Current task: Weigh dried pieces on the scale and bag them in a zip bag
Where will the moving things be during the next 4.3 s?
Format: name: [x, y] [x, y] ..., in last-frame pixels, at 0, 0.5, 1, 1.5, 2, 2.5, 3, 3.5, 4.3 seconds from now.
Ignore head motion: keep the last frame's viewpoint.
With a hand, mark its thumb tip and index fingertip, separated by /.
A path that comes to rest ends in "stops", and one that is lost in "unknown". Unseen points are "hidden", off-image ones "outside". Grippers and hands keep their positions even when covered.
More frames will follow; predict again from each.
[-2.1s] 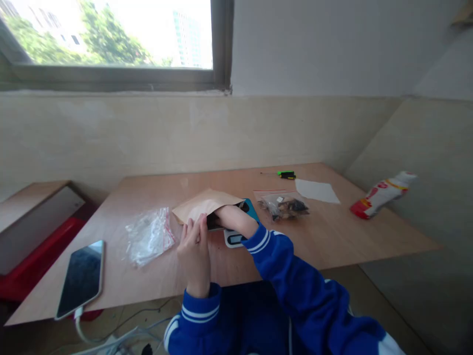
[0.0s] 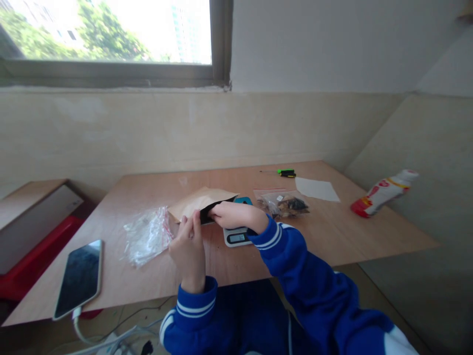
dark dried pieces: hidden hidden hidden [244, 209] [236, 216] hidden hidden hidden [233, 219]
left hand: [196, 216]/[196, 213] [202, 223]/[201, 216] [195, 222]/[194, 217] [184, 209]/[186, 210] [184, 211]/[186, 212] [190, 214]/[192, 214] [206, 223]/[203, 217] [201, 224]/[199, 218] [176, 207]/[181, 217]

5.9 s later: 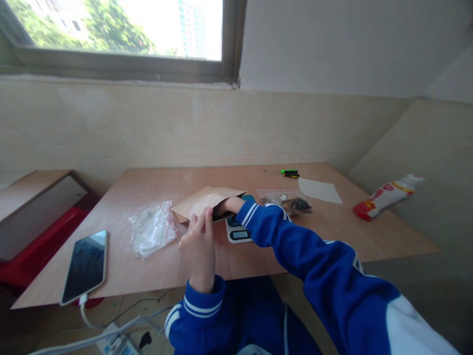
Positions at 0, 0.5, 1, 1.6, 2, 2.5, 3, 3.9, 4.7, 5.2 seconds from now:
dark dried slices: hidden hidden hidden hidden [220, 206] [256, 190] [255, 203] [252, 197] [262, 203] [252, 206]
left hand: [208, 215]/[207, 212] [207, 215]/[207, 215] [206, 214]/[206, 215] [200, 213]/[200, 211] [195, 207]/[195, 208] [191, 201]/[190, 202] [191, 201]/[191, 205] stops

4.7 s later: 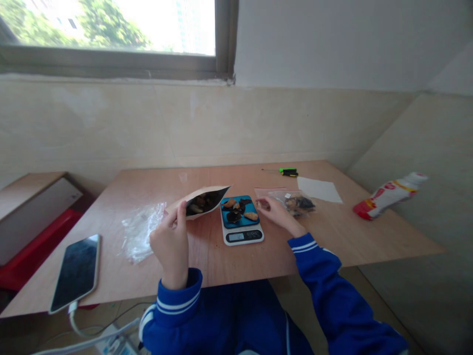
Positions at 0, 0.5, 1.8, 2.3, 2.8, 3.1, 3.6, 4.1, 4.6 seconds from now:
brown kraft paper pouch: [202, 202] [201, 202] [196, 205] [195, 204] [193, 205] [193, 206] [199, 203] stops
dark dried slices: [259, 203] [249, 206] hidden hidden hidden hidden hidden hidden hidden
tan and dark dried slices: hidden hidden hidden hidden hidden [213, 207] [247, 199] [244, 194] [247, 190]
left hand: [183, 205]/[184, 210] [182, 206]/[185, 210] [202, 218]/[201, 215] [198, 217]/[197, 215] [188, 214]/[189, 213] [184, 210]/[185, 210] [181, 205]/[183, 208] [180, 207]/[182, 210] [181, 207]/[184, 214]

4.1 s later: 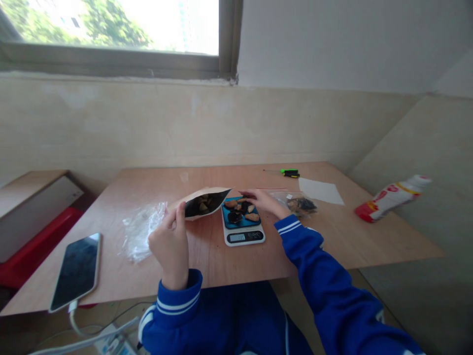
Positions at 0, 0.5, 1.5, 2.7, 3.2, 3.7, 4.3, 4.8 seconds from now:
brown kraft paper pouch: [202, 203] [202, 203] [204, 201] [189, 189] stops
clear zip bag with red seal: hidden hidden hidden hidden [158, 226] [152, 228] [210, 211] [224, 224]
left hand: [181, 207]/[183, 210] [182, 207]/[185, 215] [186, 206]/[189, 218] [143, 186]/[165, 180] [147, 235]/[148, 226] [162, 234]/[159, 236] [219, 248]/[217, 260] [207, 242]/[207, 253]
right hand: [245, 200]/[236, 193] [248, 194]/[241, 188] [263, 205]/[256, 206] [270, 236]/[262, 234] [278, 241]/[270, 238] [276, 244]/[267, 241] [235, 240]/[227, 225] [235, 233]/[231, 242]

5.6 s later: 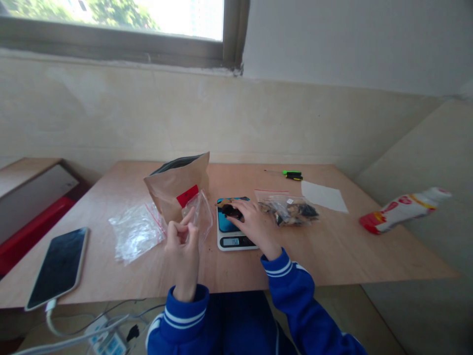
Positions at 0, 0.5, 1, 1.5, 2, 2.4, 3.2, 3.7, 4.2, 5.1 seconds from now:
dark dried pieces: [231, 210] [214, 216] [201, 236] hidden hidden hidden hidden hidden hidden hidden
tan dried slice: hidden hidden [221, 202] [209, 201] hidden hidden hidden hidden hidden hidden
dark dried piece: hidden hidden hidden hidden [236, 213] [233, 204] hidden hidden hidden hidden
pale dried slices: hidden hidden hidden hidden hidden hidden [248, 216] [240, 204] [207, 214] [207, 217]
thin dark-edged dried slice: hidden hidden hidden hidden hidden hidden [239, 200] [241, 203] [245, 206] [230, 194]
left hand: [193, 224]/[188, 237] [206, 222]/[203, 232] [191, 223]/[187, 237] [190, 222]/[187, 234] [189, 223]/[186, 233] [190, 222]/[186, 235] stops
right hand: [229, 217]/[228, 206] [211, 223]/[209, 198] [222, 208]/[217, 201] [214, 198]/[214, 183] [233, 217]/[229, 211] [228, 206]/[224, 201] [246, 220]/[243, 210] [242, 212]/[241, 201] [233, 205]/[227, 194] [233, 199]/[229, 190]

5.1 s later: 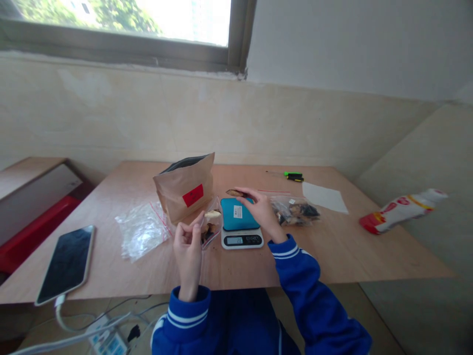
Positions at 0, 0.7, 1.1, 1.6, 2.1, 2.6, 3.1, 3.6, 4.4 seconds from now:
clear zip bag with red seal: [209, 224] [209, 230] [220, 244] [232, 237] [230, 243] [231, 246] [231, 244] [234, 241] [234, 253]
left hand: [198, 222]/[194, 236] [200, 224]/[196, 237] [203, 227]/[196, 238] [211, 230]/[214, 227] [194, 233]/[198, 231] [197, 231]/[199, 232] [199, 229]/[203, 231] [211, 233]/[208, 233] [224, 245]/[224, 243]
right hand: [237, 198]/[233, 190] [212, 227]/[205, 223] [242, 228]/[236, 220] [257, 222]/[251, 224] [261, 226]/[252, 228] [265, 228]/[256, 232] [259, 230]/[254, 230] [258, 231]/[255, 233] [241, 243]/[238, 245]

